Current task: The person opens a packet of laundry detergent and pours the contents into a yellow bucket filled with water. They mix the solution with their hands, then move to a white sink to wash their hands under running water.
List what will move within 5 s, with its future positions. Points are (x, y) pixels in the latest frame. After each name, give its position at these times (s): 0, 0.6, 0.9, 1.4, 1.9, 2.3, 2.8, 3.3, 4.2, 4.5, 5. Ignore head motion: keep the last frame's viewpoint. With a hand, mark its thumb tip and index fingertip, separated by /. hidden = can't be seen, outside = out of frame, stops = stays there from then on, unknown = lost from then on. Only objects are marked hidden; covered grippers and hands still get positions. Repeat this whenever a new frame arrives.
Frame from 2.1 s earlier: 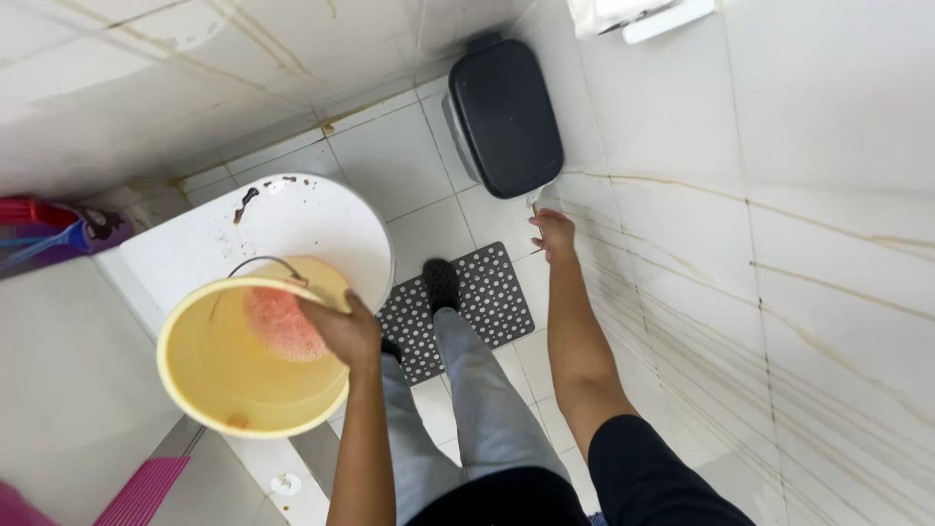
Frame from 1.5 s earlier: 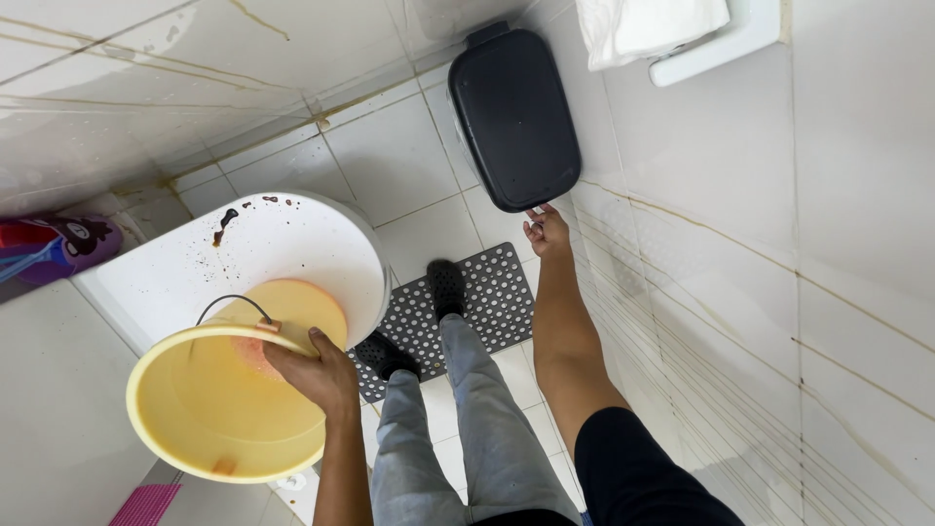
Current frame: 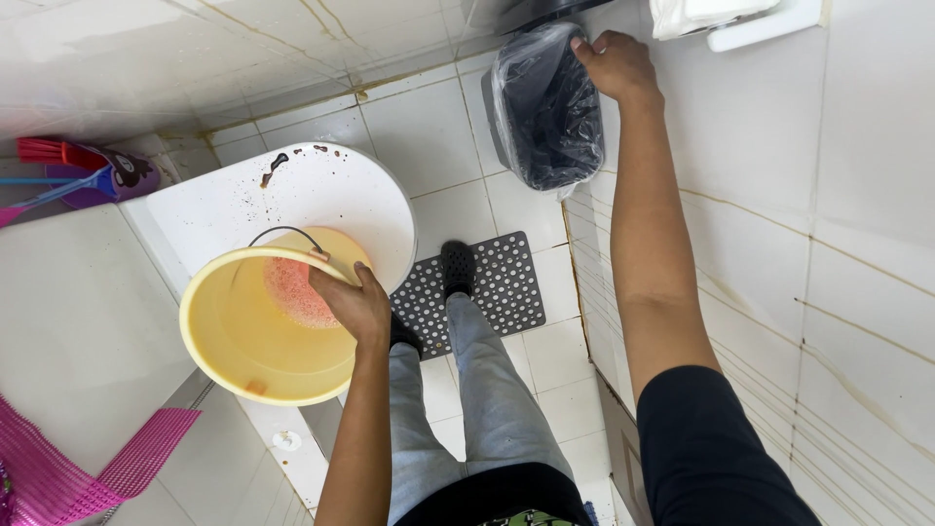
black trash bin lid: (552, 9) outside stops
purple detergent packet: hidden outside outside outside outside outside (188, 472) (218, 480) outside outside outside
left hand: (358, 266)/(318, 253) (368, 283)/(310, 264) (336, 346)/(295, 322) (119, 504)/(107, 493) outside (23, 517)/(30, 493) (178, 515)/(181, 485) (218, 478)/(228, 458) outside outside outside
right hand: (574, 46)/(596, 52) (555, 223)/(608, 196) (486, 287)/(522, 246) (180, 449)/(147, 401) outside/(0, 458) (11, 517)/outside (196, 482)/(181, 439) (228, 505)/(210, 473) outside outside outside

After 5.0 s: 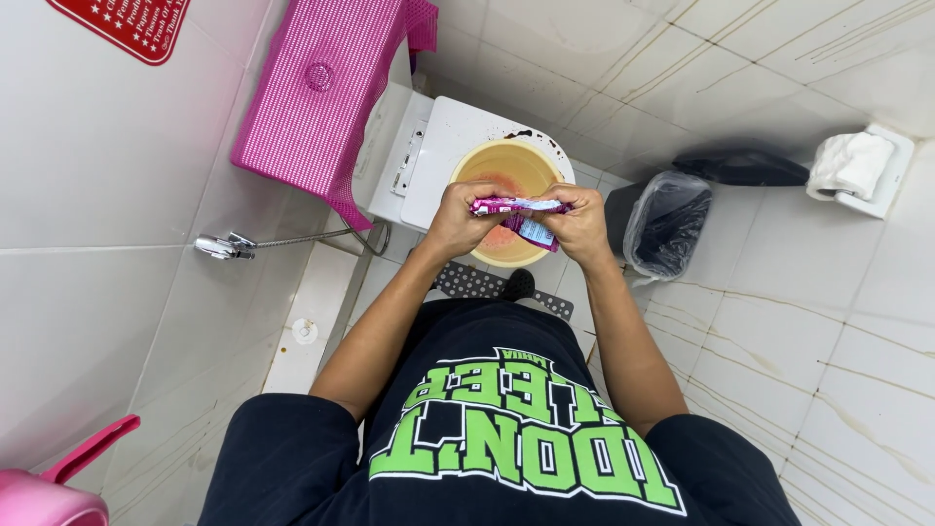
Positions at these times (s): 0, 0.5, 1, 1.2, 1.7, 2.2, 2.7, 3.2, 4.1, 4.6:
purple detergent packet: (522, 218) (513, 225) (519, 244) (521, 245) (508, 245) (496, 239) (478, 219) (459, 200) (480, 220) (479, 224)
small torn packet corner: hidden hidden hidden hidden hidden (516, 208) (540, 174) (546, 161) hidden hidden
left hand: (513, 213)/(516, 203) (508, 224)/(508, 216) (516, 239)/(508, 240) (518, 240)/(511, 243) (504, 238)/(500, 237) (491, 235)/(488, 232) (471, 218)/(468, 214) (453, 196)/(453, 191) (476, 221)/(474, 216) (470, 227)/(467, 224)
right hand: (529, 215)/(528, 206) (516, 218)/(516, 211) (509, 234)/(511, 223) (512, 232)/(515, 221) (511, 222)/(515, 213) (508, 216)/(509, 207) (550, 170)/(542, 166) (559, 159)/(550, 159) (495, 214)/(499, 204) (510, 209)/(512, 201)

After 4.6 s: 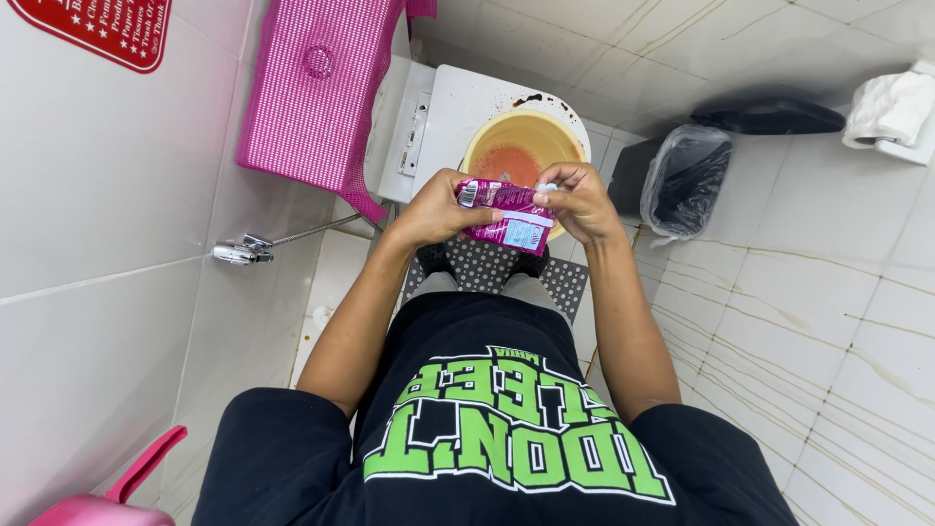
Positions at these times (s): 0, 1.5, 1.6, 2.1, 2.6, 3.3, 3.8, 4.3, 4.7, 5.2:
purple detergent packet: (508, 213) (447, 296) (440, 325) (359, 488) outside outside hidden hidden hidden hidden
left hand: (501, 218)/(496, 215) (456, 327)/(440, 311) (454, 357)/(434, 343) (375, 525)/outside outside (335, 478)/(306, 473) (459, 337)/(439, 318) (508, 199)/(499, 184) (486, 186)/(481, 184) (496, 181)/(489, 170)
right hand: (540, 194)/(542, 186) (547, 165)/(547, 151) (543, 183)/(530, 162) (433, 295)/(422, 290) (356, 501)/(345, 493) (377, 413)/(383, 401) (514, 274)/(518, 270) (500, 194)/(508, 169) (482, 189)/(479, 172) (483, 171)/(481, 163)

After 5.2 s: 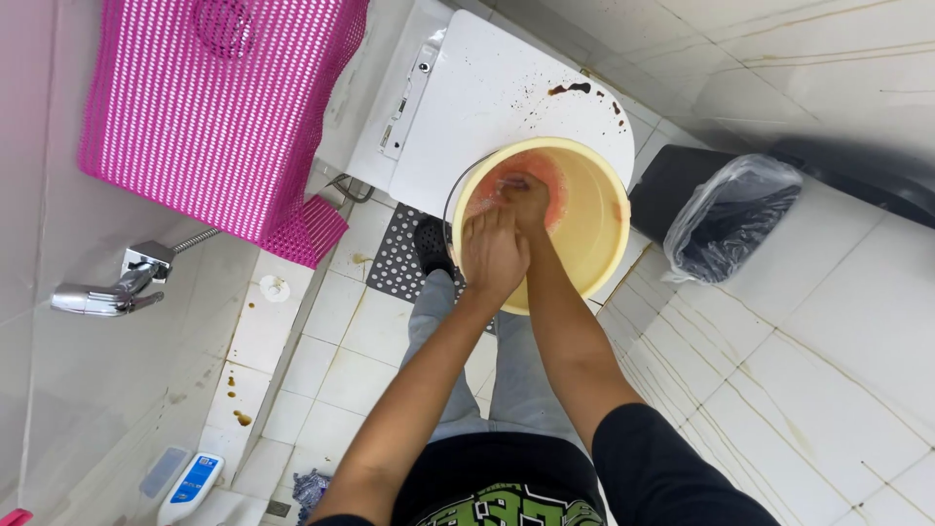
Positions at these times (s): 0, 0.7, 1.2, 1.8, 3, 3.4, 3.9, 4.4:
left hand: (520, 232)/(513, 215) (496, 186)/(473, 183) (500, 192)/(477, 183) (498, 184)/(477, 178) (499, 191)/(484, 185) (488, 184)/(506, 175) (518, 188)/(533, 183) (513, 182)/(517, 182)
right hand: (504, 187)/(504, 176) (499, 182)/(495, 178) (479, 222)/(472, 210) (481, 233)/(490, 227) (500, 206)/(497, 214) (513, 211)/(501, 208) (523, 190)/(529, 170) (529, 185)/(528, 175)

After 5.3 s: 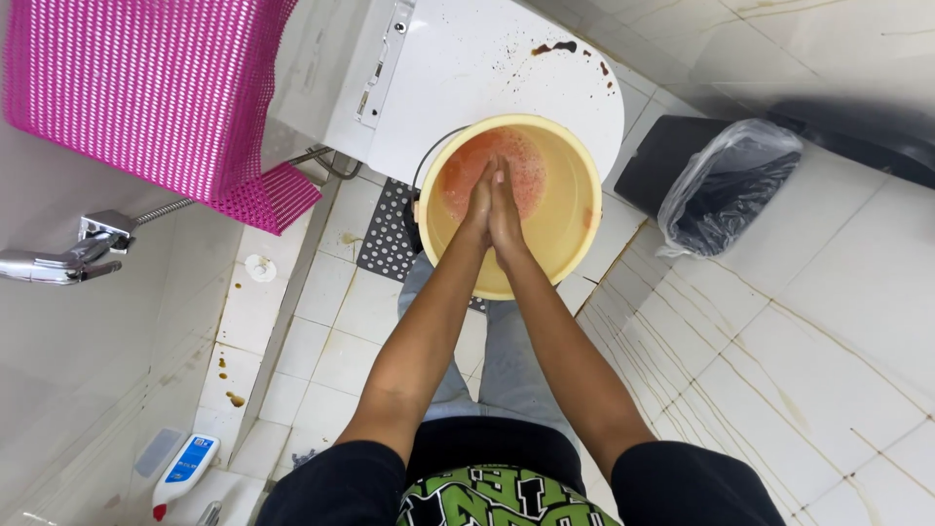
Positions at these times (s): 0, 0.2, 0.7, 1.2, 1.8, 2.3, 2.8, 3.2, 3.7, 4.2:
left hand: (493, 159)/(501, 158) (506, 160)/(511, 164) (456, 168)/(454, 169) (462, 158)/(464, 159) (483, 168)/(488, 170) (464, 152)/(463, 151) (474, 151)/(470, 152) (476, 153)/(474, 156) (472, 161)/(477, 163) (458, 183)/(459, 190)
right hand: (518, 164)/(513, 169) (518, 156)/(508, 154) (507, 160)/(504, 160) (502, 146)/(499, 145) (497, 147)/(497, 152) (503, 144)/(500, 151) (574, 140)/(567, 148) (498, 157)/(494, 164) (513, 171)/(512, 175) (483, 197)/(479, 198)

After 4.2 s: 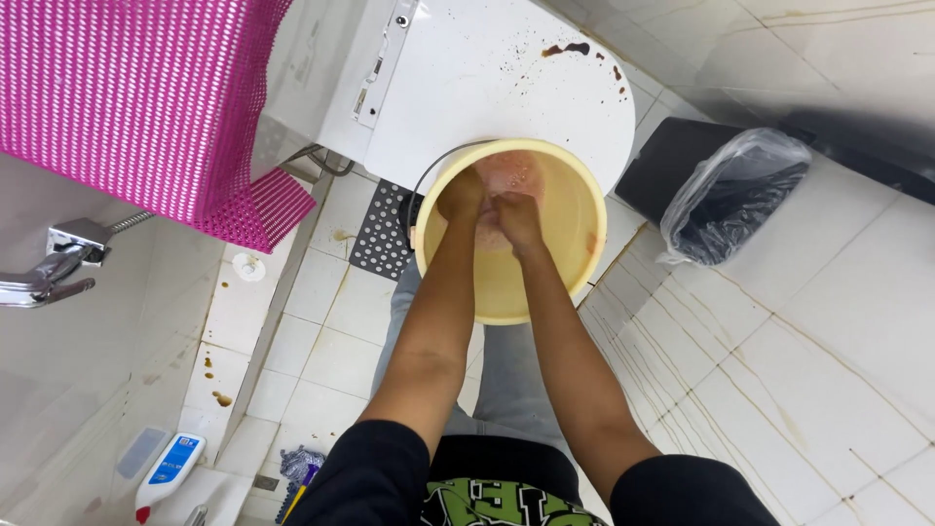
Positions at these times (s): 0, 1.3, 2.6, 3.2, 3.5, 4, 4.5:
left hand: (464, 176)/(464, 183) (462, 182)/(464, 186) (500, 144)/(487, 154) (511, 190)/(487, 165) (367, 285)/(369, 270) (215, 464)/(213, 456) outside
right hand: (492, 192)/(486, 193) (473, 224)/(490, 228) (510, 162)/(490, 162) (518, 243)/(545, 170) (492, 269)/(510, 209) (373, 337)/(372, 282) (230, 466)/(140, 462)

